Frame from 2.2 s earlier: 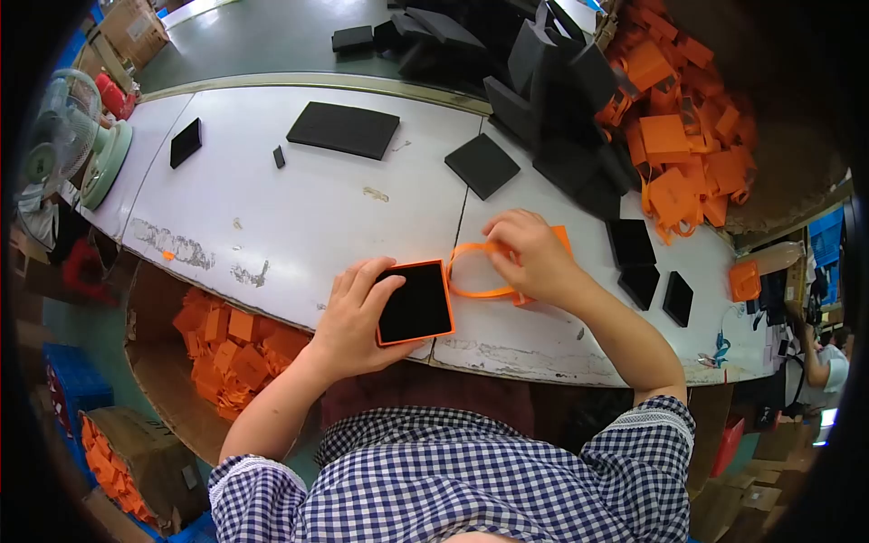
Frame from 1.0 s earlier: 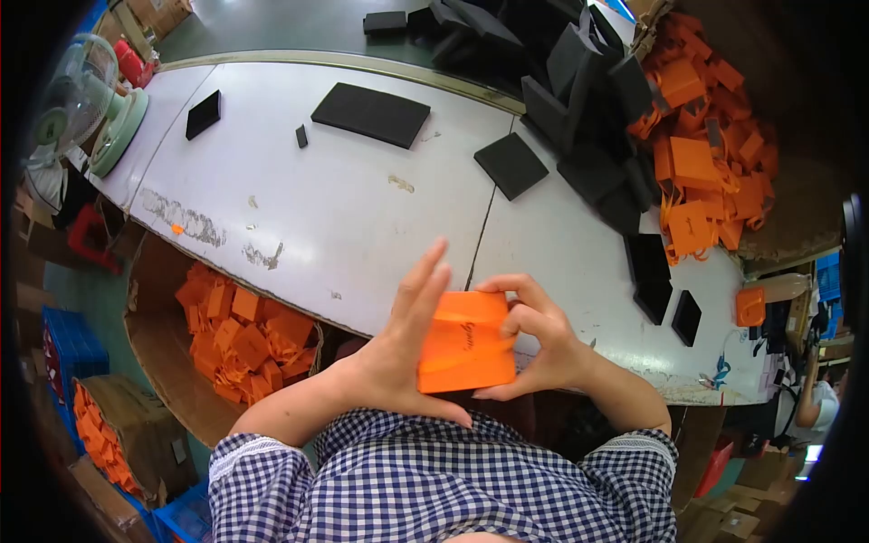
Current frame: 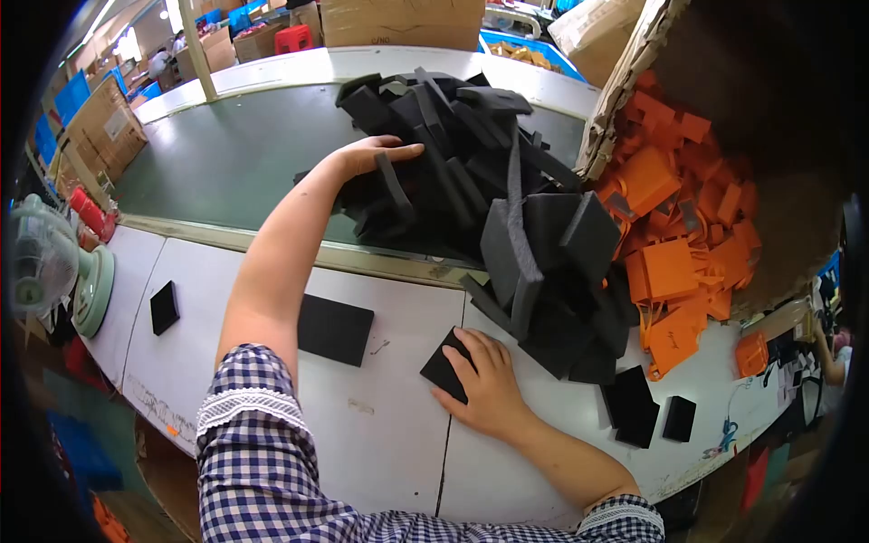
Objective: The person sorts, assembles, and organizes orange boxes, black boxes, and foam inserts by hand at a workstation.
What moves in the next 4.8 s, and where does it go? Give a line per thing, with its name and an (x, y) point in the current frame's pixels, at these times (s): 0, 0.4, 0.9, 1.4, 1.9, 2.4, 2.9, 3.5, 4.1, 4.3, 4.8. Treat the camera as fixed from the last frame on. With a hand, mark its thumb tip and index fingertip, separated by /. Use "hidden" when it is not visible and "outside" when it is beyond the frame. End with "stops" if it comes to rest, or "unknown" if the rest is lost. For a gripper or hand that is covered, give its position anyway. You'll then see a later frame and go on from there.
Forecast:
orange box tray: hidden hidden hidden hidden (414, 203) (425, 463) (413, 497) (459, 508) (409, 511) (401, 514) (337, 504)
orange box sleeve with ribbon handles: (673, 339) (673, 339) (673, 339) (673, 339) (673, 339) (673, 339) (673, 339) (673, 339) (696, 331) (591, 502) (463, 519)
black foam square insert: (451, 365) (451, 365) (451, 365) (451, 365) (451, 365) (451, 365) (491, 430) (455, 508) (409, 512) (401, 514) (337, 501)
long black foam offcut strip: (516, 204) (508, 214) (429, 235) (412, 223) (524, 183) (494, 352) stops
pile of black foam squares: (475, 190) (471, 204) (465, 231) (462, 240) (488, 252) (463, 242) stops
left hand: (418, 148)/(396, 146) (412, 153)/(412, 151) (421, 167)/(426, 165) (444, 136)/(468, 107) (534, 144)/(545, 124) (407, 414)/(467, 409) (402, 525)/(387, 476) (439, 524)/(451, 492) (419, 540)/(430, 511) (402, 540)/(403, 501) (346, 522)/(316, 487)
right hand: (439, 389)/(450, 349) (437, 394)/(447, 351) (436, 397)/(445, 355) (438, 395)/(449, 360) (486, 436)/(491, 375) (517, 441)/(525, 397) (497, 451)/(504, 422) (468, 510)/(475, 504) (679, 353)/(708, 323) (582, 539)/(620, 493) (452, 522)/(463, 498)

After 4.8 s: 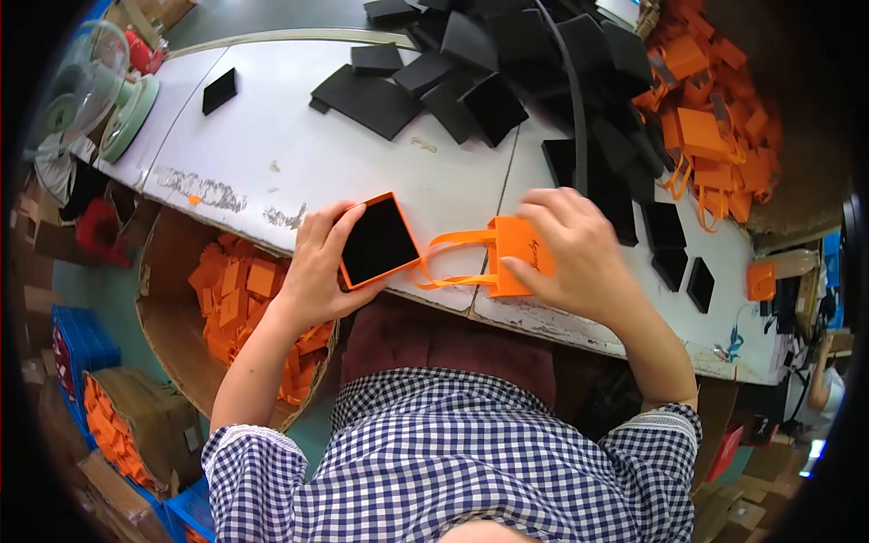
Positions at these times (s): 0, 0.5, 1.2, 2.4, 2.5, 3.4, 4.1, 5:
orange box sleeve with ribbon handles: (524, 257) (525, 256) (456, 310) hidden hidden hidden hidden hidden
long black foam offcut strip: (576, 102) (576, 102) (576, 102) (616, 90) (609, 87) outside hidden hidden
left hand: (375, 280)/(363, 204) (382, 283)/(346, 192) (459, 390)/(449, 237) (610, 118)/(606, 103) (599, 110)/(594, 96) (605, 46)/(604, 28) unknown
right hand: (511, 259)/(528, 224) (544, 281)/(567, 258) (474, 365)/(486, 306) (665, 129)/(657, 135) (654, 124)/(646, 132) unknown

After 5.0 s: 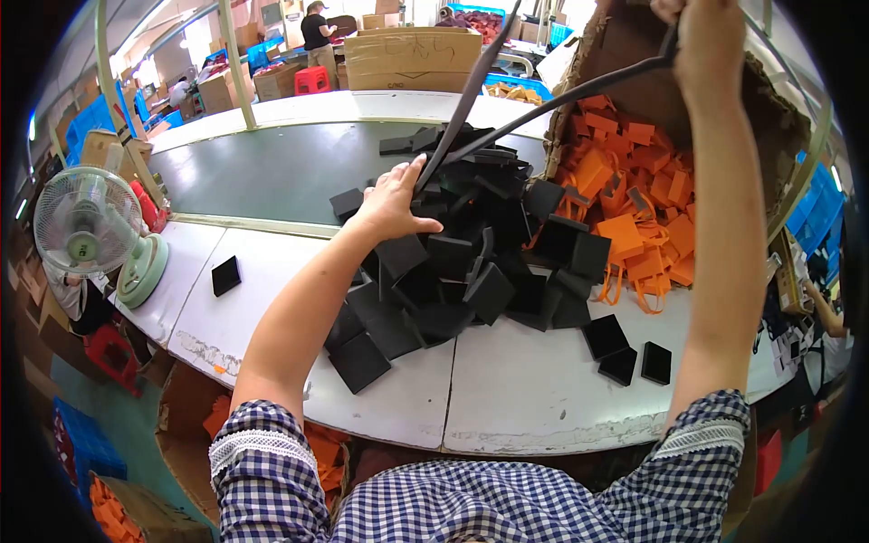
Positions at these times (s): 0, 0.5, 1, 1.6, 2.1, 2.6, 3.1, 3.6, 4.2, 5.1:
long black foam offcut strip: (570, 98) (605, 170) (617, 191) (639, 263) (583, 222) (630, 215) (746, 309) (678, 485) hidden hidden
pile of black foam squares: (462, 238) (462, 238) (462, 238) (462, 238) (462, 238) (462, 238) (462, 238) (462, 238) (485, 205) (438, 220)
left hand: (436, 230)/(417, 160) (376, 168)/(379, 151) (379, 173)/(385, 160) (519, 266)/(512, 214) (467, 206)/(463, 203) (492, 226)/(484, 215) (536, 367)/(566, 331) (523, 331)/(547, 303) (490, 278)/(492, 212) (409, 169)/(407, 160)
right hand: outside (781, 111)/(767, 115) (785, 235)/(775, 238) (666, 242)/(667, 257) (562, 219)/(559, 229) (647, 172)/(637, 186) (827, 279)/(815, 284) (680, 494)/(680, 509) (597, 237)/(598, 216) (464, 216)/(462, 201)

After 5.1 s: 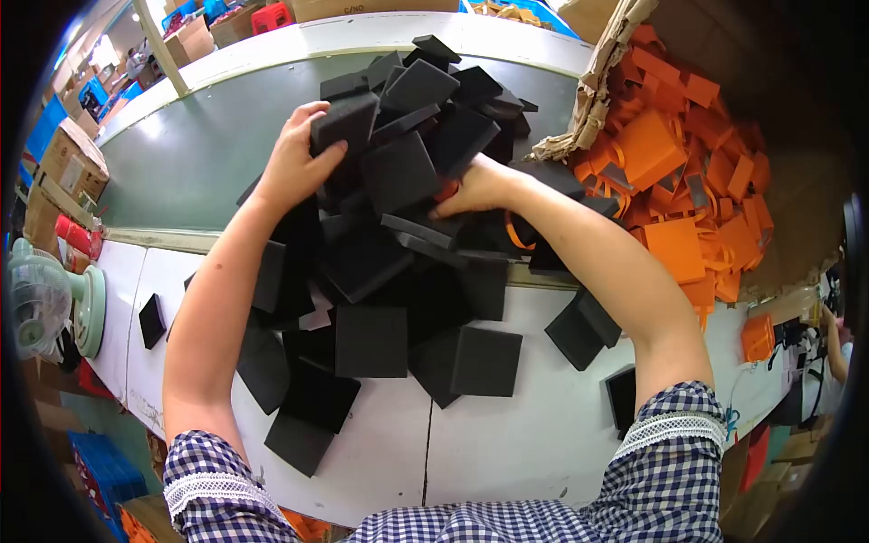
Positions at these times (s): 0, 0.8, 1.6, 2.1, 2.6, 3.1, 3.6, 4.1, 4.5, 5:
pile of black foam squares: (401, 210) (419, 261) (404, 262) (419, 273) (464, 258) (513, 292) (445, 291) (437, 217) (474, 221) (474, 221)
black foam square insert: (152, 320) (152, 320) (152, 320) (155, 310) (290, 259) hidden hidden hidden hidden hidden
black foam square insert: hidden hidden hidden (641, 440) (641, 440) (587, 398) stops
black foam square insert: hidden hidden hidden (685, 429) (685, 429) (642, 376) stops
black foam square insert: hidden hidden hidden (684, 404) (684, 404) (650, 330) (657, 325) stops
orange box sleeve with ribbon handles: (448, 190) (665, 271) (666, 344) (666, 344) (666, 344) hidden hidden hidden hidden hidden
left hand: (339, 145)/(337, 126) (320, 243)/(317, 164) (315, 281)/(275, 250) (175, 307)/(137, 303) (300, 282)/(272, 245) (508, 327)/(500, 259) (243, 381)/(200, 338) (274, 165)/(268, 159) (239, 233)/(250, 213) (200, 341)/(203, 334)
right hand: (439, 213)/(436, 180) (687, 282)/(675, 248) (492, 419)/(484, 397) (396, 484)/(384, 471) (536, 466)/(548, 450) (594, 395)/(638, 366) (480, 518)/(483, 487) (430, 493)/(418, 450) (436, 475)/(426, 445) outside

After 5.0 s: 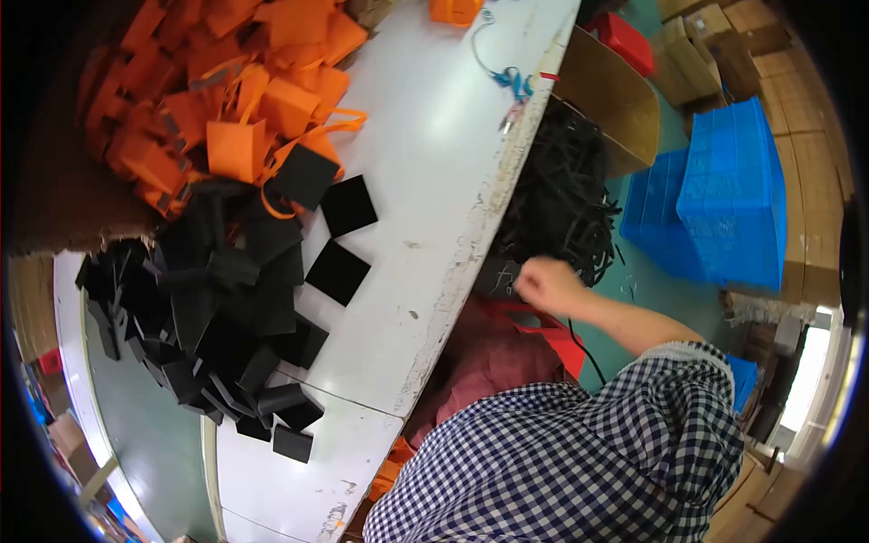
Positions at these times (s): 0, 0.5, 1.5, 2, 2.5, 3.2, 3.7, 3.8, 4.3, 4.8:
black mesh pouch with strap: hidden hidden hidden outside outside outside outside outside outside (624, 503)
left hand: (277, 489)/(276, 484) (318, 501)/(315, 496) (434, 446)/(434, 442) (509, 487)/(510, 481) (613, 374)/(610, 361) (637, 463)/(633, 453) (635, 451)/(630, 446) (640, 457)/(637, 451) (670, 456)/(668, 449) (700, 431)/(700, 424)
right hand: (520, 289)/(530, 286) (526, 245)/(532, 252) (662, 286)/(681, 266) outside outside outside outside outside outside (642, 494)/(639, 491)

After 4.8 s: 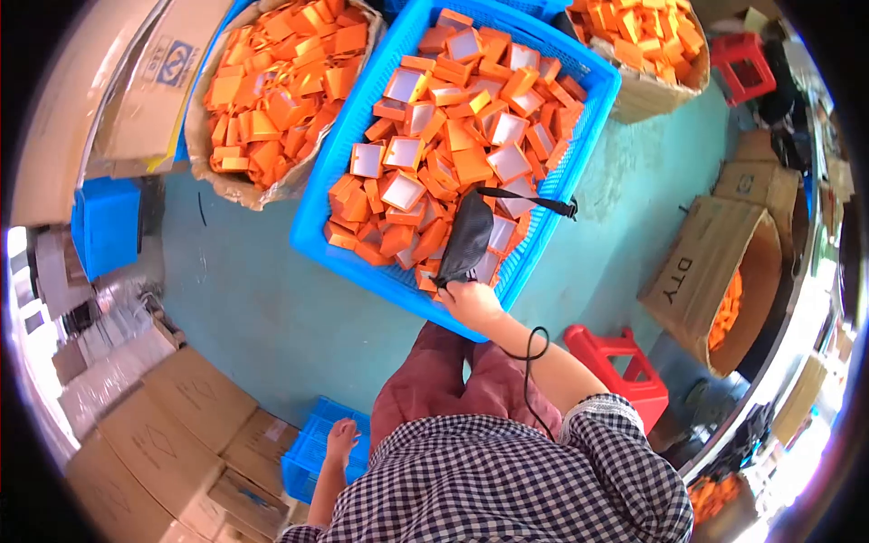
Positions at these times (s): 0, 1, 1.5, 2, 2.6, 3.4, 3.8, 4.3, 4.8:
black mesh pouch with strap: (466, 240) (452, 249) (431, 268) (401, 287) (384, 306) (456, 307) (582, 297) (705, 315) (791, 287)
blue crate of orange box trays: (455, 156) (458, 159) (447, 182) (428, 202) (453, 211) (602, 203) (681, 202) (747, 226) (785, 220)
left hand: (349, 418)/(348, 416) (314, 206)/(314, 197) (288, 208)/(295, 197) (265, 203)/(275, 189) (262, 201)/(274, 185) (381, 99)/(403, 87) (534, 38)/(569, 31) (708, 37)/(725, 40) unknown
right hand: (440, 292)/(454, 299) (518, 271)/(526, 268) (524, 294)/(536, 295) (494, 333)/(505, 324) (459, 361)/(472, 354) (498, 403)/(521, 401) (584, 403)/(602, 398) (679, 406)/(690, 399) (748, 401)/(748, 397)

